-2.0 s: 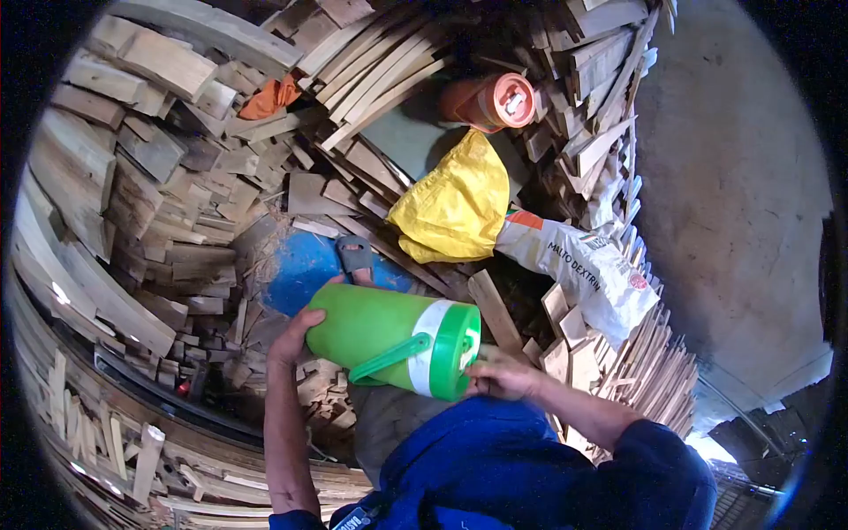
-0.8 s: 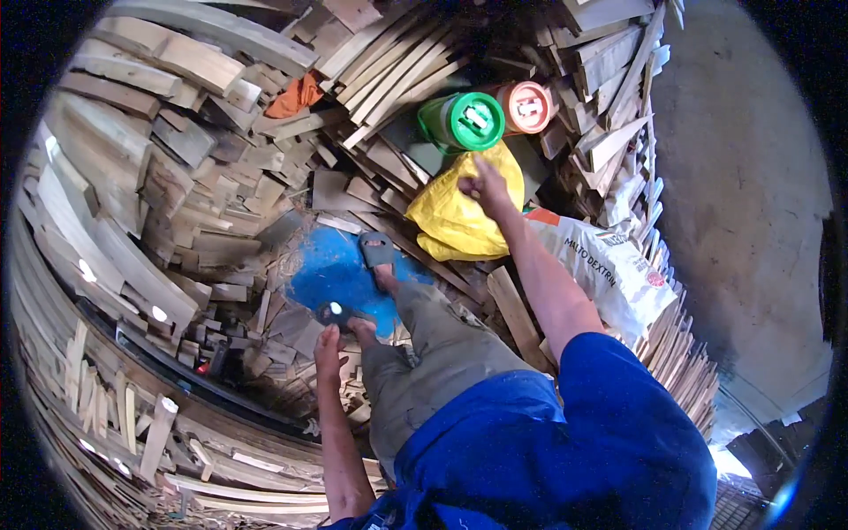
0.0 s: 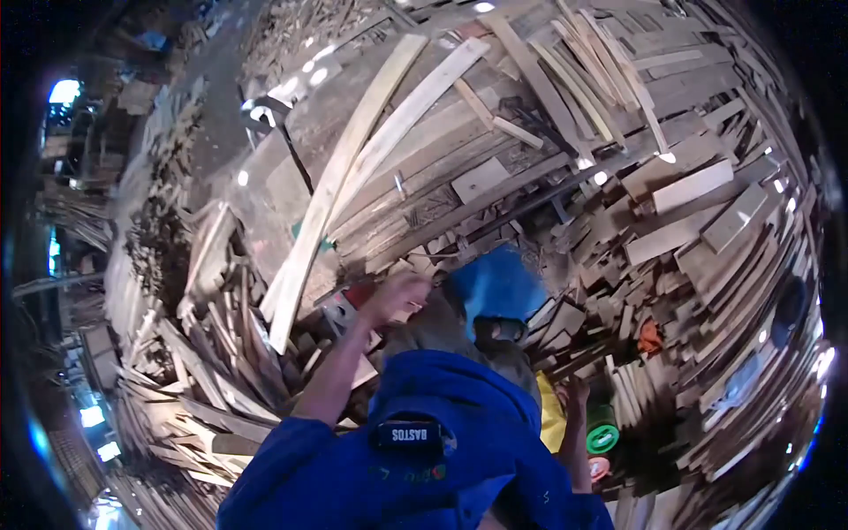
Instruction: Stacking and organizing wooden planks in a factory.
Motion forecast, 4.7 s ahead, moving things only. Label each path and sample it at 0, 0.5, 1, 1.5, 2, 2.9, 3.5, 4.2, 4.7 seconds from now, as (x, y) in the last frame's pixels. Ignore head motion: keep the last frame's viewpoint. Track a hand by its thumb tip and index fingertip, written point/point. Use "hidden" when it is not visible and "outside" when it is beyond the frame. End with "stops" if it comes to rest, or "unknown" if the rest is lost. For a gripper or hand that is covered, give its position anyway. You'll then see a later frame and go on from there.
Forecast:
cigarette: (399, 185) (399, 185) (414, 189) (359, 275) (364, 372) (488, 338) stops
pair of long pale planks: (358, 162) (351, 168) (349, 173) (349, 173) (319, 166) (371, 23) (626, 18) (376, 30) (305, 124)
left hand: (422, 294)/(424, 284) (317, 214)/(304, 209) (334, 230)/(318, 214) (329, 239)/(331, 242) (298, 239)/(302, 240) outside (638, 70)/(644, 83) (366, 57)/(410, 57) (214, 82)/(257, 78)
right hand: (568, 371)/(564, 378) (432, 213)/(440, 203) (407, 196)/(417, 190) (279, 210)/(276, 211) (201, 213)/(176, 161) (488, 206)/(520, 129) (603, 307)/(622, 295) (494, 308)/(518, 284) (555, 315)/(557, 300)

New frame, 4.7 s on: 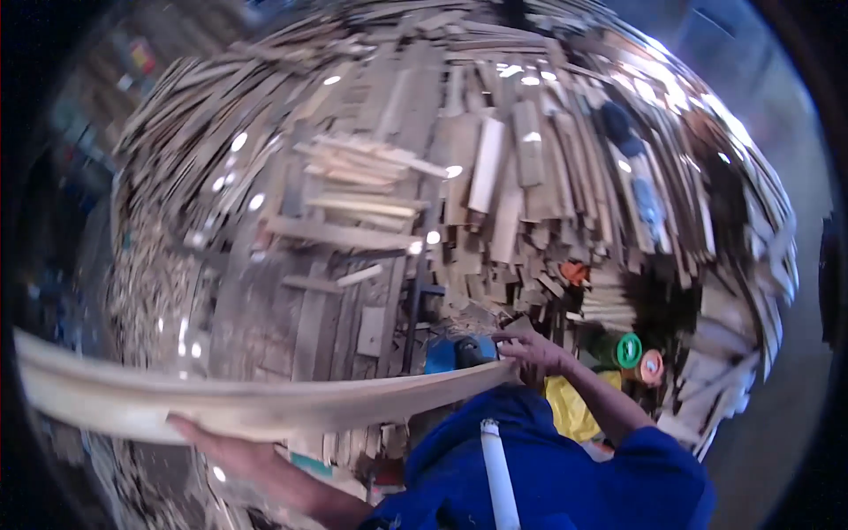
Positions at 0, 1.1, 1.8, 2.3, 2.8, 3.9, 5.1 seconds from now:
pair of long pale planks: (252, 408) (423, 231) (581, 153) hidden hidden hidden hidden
left hand: (172, 423)/(187, 399) (390, 187)/(398, 192) (520, 304)/(508, 298) outside outside outside outside
right hand: (502, 350)/(493, 341) (553, 367)/(559, 370) (584, 239)/(584, 240) (410, 269)/(407, 267) outside outside outside

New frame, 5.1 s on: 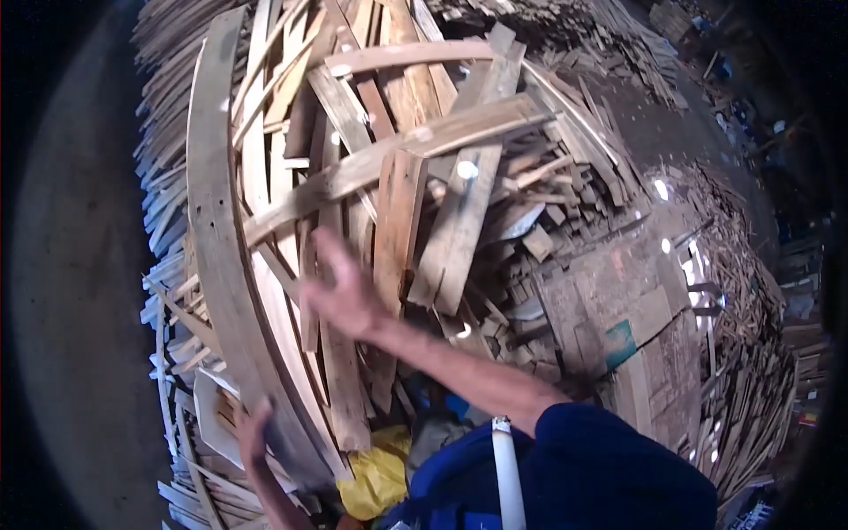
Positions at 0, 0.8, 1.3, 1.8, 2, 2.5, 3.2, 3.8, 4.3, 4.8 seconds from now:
long orange-brown plank: (395, 252) (356, 274) (156, 199) (237, 277) (277, 264) (257, 235) stops
medium pale knotted plank: (391, 159) (391, 159) (391, 159) (391, 159) (391, 159) (424, 168) (336, 32) (337, 89) stops
wide plank with blue-green stain: (466, 185) (466, 185) (466, 185) (466, 185) (466, 185) (479, 175) (484, 205) (500, 224) (478, 230) (456, 244)
grey tapered plank: (457, 119) (457, 119) (457, 119) (457, 119) (457, 119) (457, 119) (457, 119) (459, 135) (462, 174) (443, 185)
left hand: (266, 403)/(241, 390) (369, 303)/(368, 302) unknown
right hand: (310, 281)/(329, 237) (473, 394)/(466, 396) (368, 366)/(375, 314) (239, 237)/(258, 213) (440, 219)/(445, 214) (474, 208)/(469, 214) (478, 251)/(462, 251) (494, 251)/(471, 253) (460, 284)/(461, 281) (494, 236)/(463, 233)

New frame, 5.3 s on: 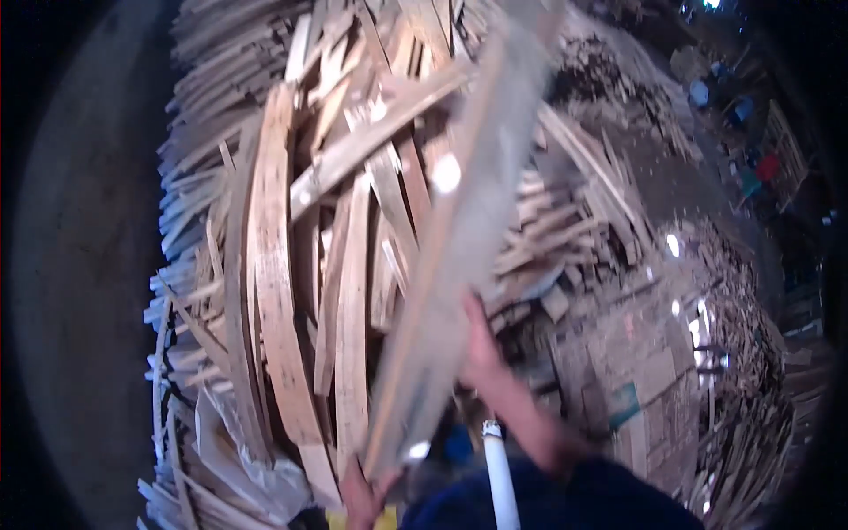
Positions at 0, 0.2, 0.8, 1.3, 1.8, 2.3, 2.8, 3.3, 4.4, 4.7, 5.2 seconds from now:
wide plank with blue-green stain: (457, 252) (297, 297) (279, 288) (260, 230) stops
grey tapered plank: (437, 225) (378, 200) (275, 163) stops
pale notched plank: (395, 212) (395, 212) (424, 304) (369, 293) (330, 278) (313, 270) (336, 256) (317, 209) (307, 170) (303, 189) (307, 174)
narrow reddish-brown plank: (415, 185) (415, 185) (415, 185) (415, 185) (415, 185) (282, 240) (382, 244) (342, 240) (355, 130) stops
short pink plank: (478, 109) (478, 109) (478, 109) (478, 109) (478, 109) (478, 109) (478, 109) (478, 109) (453, 103) (485, 132) (369, 164)
left hand: (400, 473)/(359, 454) (311, 397)/(291, 378) (332, 376)/(297, 356) (374, 413)/(350, 399) (297, 379)/(296, 385) (258, 371)/(269, 370) (352, 375)/(339, 366) (314, 306)/(288, 304) (337, 238)/(306, 224) (340, 236)/(307, 223) (297, 233)/(285, 234)
right hand: (468, 296)/(439, 288) (394, 235)/(397, 218) (479, 385)/(486, 383) (370, 352)/(374, 365) (459, 315)/(460, 316) (230, 283)/(230, 290) (393, 301)/(387, 303) (352, 359)/(359, 358) (508, 134)/(518, 128) (508, 144)/(513, 153) (413, 172)/(427, 160)

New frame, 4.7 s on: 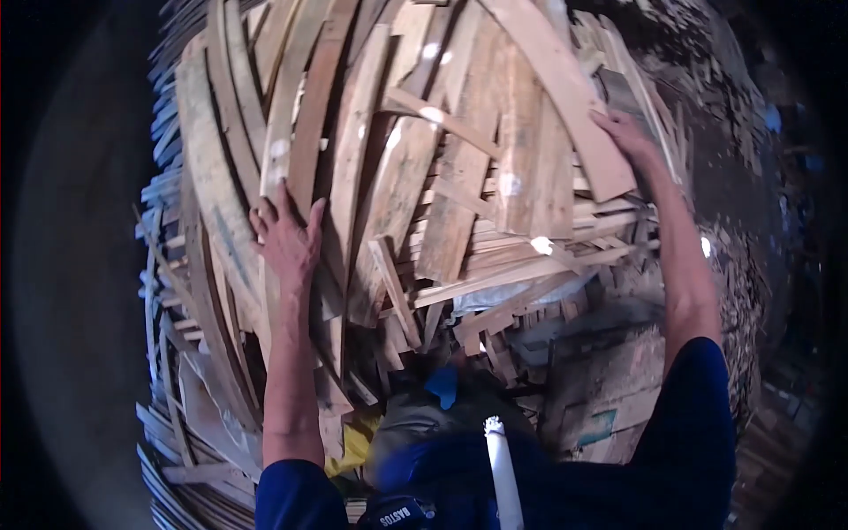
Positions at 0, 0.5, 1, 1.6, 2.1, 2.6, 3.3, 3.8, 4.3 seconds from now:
pale notched plank: (280, 126) (287, 104) stops
short pink plank: (563, 86) (359, 130) stops
long wide tan planks: (534, 126) (534, 126) (527, 88) (305, 51) (253, 74) stops
short thin wooden stick: (444, 122) (444, 122) (444, 122) (444, 122) (448, 121) (500, 211) (588, 253) hidden hidden
thin wooden stick: (510, 228) (510, 228) (510, 228) (510, 228) (510, 228) (557, 248) (638, 267) hidden hidden
long mottled tan plank: (464, 166) (464, 166) (464, 166) (464, 166) (464, 166) (464, 166) (472, 139) (397, 151) (402, 203)
left hand: (321, 204)/(279, 183) (261, 208)/(249, 200) (319, 200)/(267, 189) (312, 197)/(267, 189) (299, 192)/(248, 195) (297, 192)/(250, 191) (450, 259)/(438, 211) (384, 266)/(362, 185) (398, 251)/(378, 190)
right hand: (589, 112)/(590, 122) (438, 134)/(465, 111) (522, 90)/(569, 91) outside/(356, 0) (479, 150)/(492, 133) (511, 233)/(527, 211) (607, 267)/(609, 240) (503, 207)/(495, 192) (510, 194)/(513, 178)

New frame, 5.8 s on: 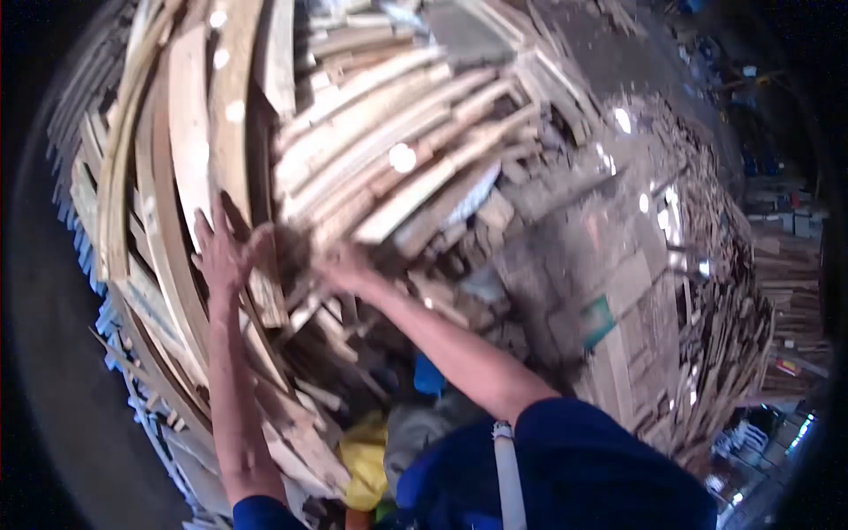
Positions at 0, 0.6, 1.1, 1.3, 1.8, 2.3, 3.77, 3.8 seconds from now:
long mottled tan plank: (235, 113) (241, 42) stops
wide dark grey board: (466, 33) (464, 32) (462, 25) (489, 16) (616, 117) hidden (129, 285) (129, 285)
left hand: (263, 226)/(215, 190) (259, 185)/(210, 171) (260, 189)/(210, 174) (261, 187)/(211, 172) (223, 232)/(271, 162) unknown
right hand: (320, 257)/(328, 265) (499, 45)/(521, 54) (489, 40)/(498, 48) (547, 28)/(553, 43) (664, 392)/(677, 362) outside/(231, 529) (586, 356)/(575, 366) (586, 356)/(575, 367)

